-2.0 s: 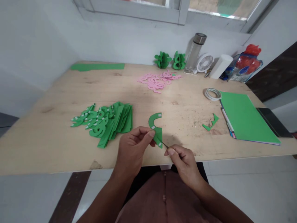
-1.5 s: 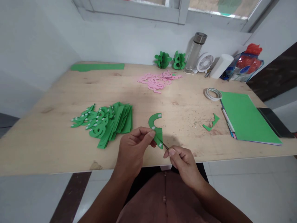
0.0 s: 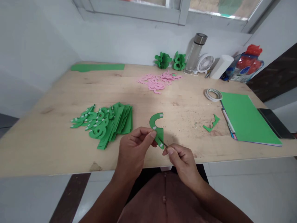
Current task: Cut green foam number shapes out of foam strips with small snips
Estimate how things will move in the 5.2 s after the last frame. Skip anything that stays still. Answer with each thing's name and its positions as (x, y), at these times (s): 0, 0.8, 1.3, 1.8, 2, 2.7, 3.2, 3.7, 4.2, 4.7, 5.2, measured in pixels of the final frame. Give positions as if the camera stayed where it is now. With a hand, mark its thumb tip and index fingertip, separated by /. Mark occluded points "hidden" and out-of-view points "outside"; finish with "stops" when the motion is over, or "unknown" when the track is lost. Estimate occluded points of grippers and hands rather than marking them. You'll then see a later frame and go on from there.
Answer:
small blue-handled snips: (168, 147) (167, 146) (167, 145) (167, 144) (167, 144) (168, 143) (168, 144) (168, 144) (179, 137) (176, 129) (175, 128)
green foam number 3 cutout: (157, 129) (157, 129) (158, 128) (158, 127) (158, 127) (158, 127) (159, 128) (159, 129) (162, 131) (163, 132) (164, 133)
left hand: (157, 134)/(156, 137) (157, 133)/(157, 136) (159, 132)/(158, 136) (160, 132)/(158, 136) (160, 131)/(158, 135) (161, 131)/(159, 136) (161, 132)/(159, 136) (160, 132)/(158, 136) (163, 134)/(163, 139) (163, 135)/(163, 138) (161, 137)/(162, 141)
right hand: (166, 147)/(162, 160) (166, 147)/(162, 158) (167, 146)/(162, 156) (167, 146)/(163, 155) (167, 145)/(162, 155) (166, 145)/(164, 154) (167, 145)/(165, 155) (166, 147)/(164, 157) (170, 141)/(169, 143) (167, 136)/(174, 145) (167, 139)/(174, 142)

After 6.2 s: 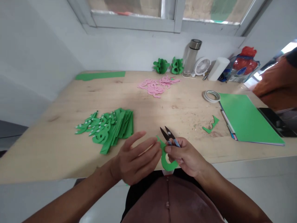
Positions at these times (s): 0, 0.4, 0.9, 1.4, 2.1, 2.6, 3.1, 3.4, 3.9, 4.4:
small blue-handled snips: (170, 138) (172, 138) (171, 141) (175, 143) (175, 147) (172, 147) stops
green foam number 3 cutout: (165, 155) (163, 146) (162, 144) (159, 142) (158, 141) (158, 141) (159, 144) stops
left hand: (152, 156)/(161, 156) (155, 146)/(157, 144) (160, 144)/(159, 146) (157, 141)/(157, 143) (153, 142)/(156, 146) (155, 140)/(156, 142) (157, 141)/(156, 143) (159, 141)/(157, 143) stops
right hand: (162, 149)/(168, 152) (163, 146)/(168, 150) (165, 145)/(168, 151) (172, 146)/(178, 155) (170, 150)/(175, 150) (169, 150)/(172, 151) (169, 150)/(172, 151) (170, 149)/(173, 151) stops

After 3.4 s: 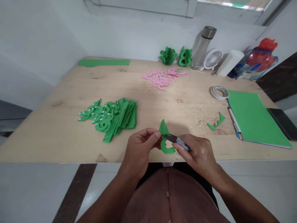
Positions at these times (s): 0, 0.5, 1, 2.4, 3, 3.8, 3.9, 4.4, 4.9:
small blue-handled snips: (177, 141) (177, 140) (177, 140) (183, 130) (181, 125) (194, 125) stops
green foam number 3 cutout: (164, 138) (165, 138) (165, 138) (168, 136) (170, 137) (160, 112) (160, 112) (155, 111) (155, 111)
small green foam triangle scrap: hidden hidden hidden (158, 122) (158, 122) (158, 122) (158, 122) (158, 122) (181, 121)
left hand: (164, 134)/(162, 137) (164, 134)/(162, 136) (165, 133)/(162, 136) (167, 133)/(165, 136) (159, 133)/(166, 123) (165, 116)/(162, 114) (164, 115)/(161, 112) (149, 115)/(150, 110) (154, 123)/(155, 128)
right hand: (174, 144)/(177, 146) (175, 144)/(177, 145) (175, 144)/(178, 145) (174, 135)/(174, 137) (172, 133)/(176, 138) (188, 129)/(188, 136) (189, 129)/(187, 134) (191, 126)/(187, 130) (190, 128)/(188, 133)

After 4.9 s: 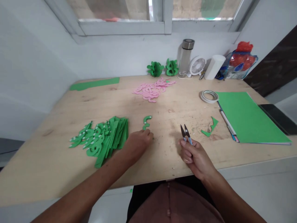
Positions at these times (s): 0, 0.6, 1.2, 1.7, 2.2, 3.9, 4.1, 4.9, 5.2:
small blue-handled snips: (187, 135) (216, 134) (206, 136) (205, 138) (200, 139) (182, 141) (170, 142) (172, 136) (169, 135)
green foam number 3 cutout: (146, 125) (146, 125) (147, 125) (150, 125) (140, 137) stops
small green foam triangle scrap: (174, 132) (200, 126) (213, 127) stops
green foam strip with traced outline: hidden hidden hidden hidden hidden (120, 147) (157, 143) (159, 147) (158, 148)
left hand: (147, 139)/(149, 143) (191, 126)/(191, 127) (147, 119)/(148, 117) (146, 121)/(145, 121) (137, 130)/(134, 127) (104, 170)/(107, 169) (150, 163)/(154, 164) (151, 149)/(152, 147) (157, 147)/(153, 155)
right hand: (180, 141)/(180, 146) (208, 138)/(204, 143) (198, 141)/(196, 146) (197, 144)/(195, 149) (192, 145)/(191, 149) (173, 148)/(174, 151) (161, 146)/(161, 149) (162, 141)/(166, 146) (160, 142)/(163, 147)

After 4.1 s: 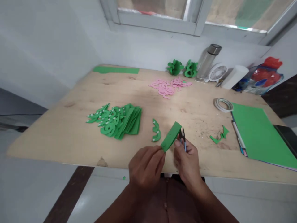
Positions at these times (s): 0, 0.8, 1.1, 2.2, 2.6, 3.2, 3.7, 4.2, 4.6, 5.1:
small blue-handled snips: (183, 139) (185, 133) (182, 132) (206, 138) (207, 137) (193, 128) (183, 145) (183, 141) stops
green foam strip with traced outline: (171, 137) (171, 141) (170, 141) (190, 142) (191, 144) (172, 131) (168, 117) (172, 119) stops
left hand: (161, 153)/(166, 155) (164, 141)/(165, 140) (170, 140)/(165, 147) unknown
right hand: (175, 140)/(172, 144) (175, 136)/(177, 142) (173, 136)/(174, 142) (195, 138)/(197, 146) (195, 139)/(196, 145) (186, 131)/(183, 133) (186, 142)/(174, 147) (187, 140)/(175, 145) (189, 139)/(177, 146) (187, 139)/(177, 147)

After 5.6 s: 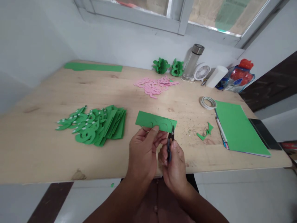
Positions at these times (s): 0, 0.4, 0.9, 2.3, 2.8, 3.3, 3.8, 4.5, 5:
small blue-handled snips: (170, 142) (170, 142) (170, 143) (170, 143) (169, 143) (167, 143) (168, 142) (166, 144) (165, 145)
green foam strip with traced outline: (156, 122) (156, 122) (156, 122) (155, 123) (154, 123) (152, 124) stops
right hand: (174, 139)/(164, 148) (174, 140)/(164, 149) (174, 140)/(164, 149) (174, 141)/(163, 149) (172, 142)/(163, 151) (170, 141)/(161, 150) (171, 140)/(162, 150) (169, 141)/(160, 151) (168, 144)/(159, 154)

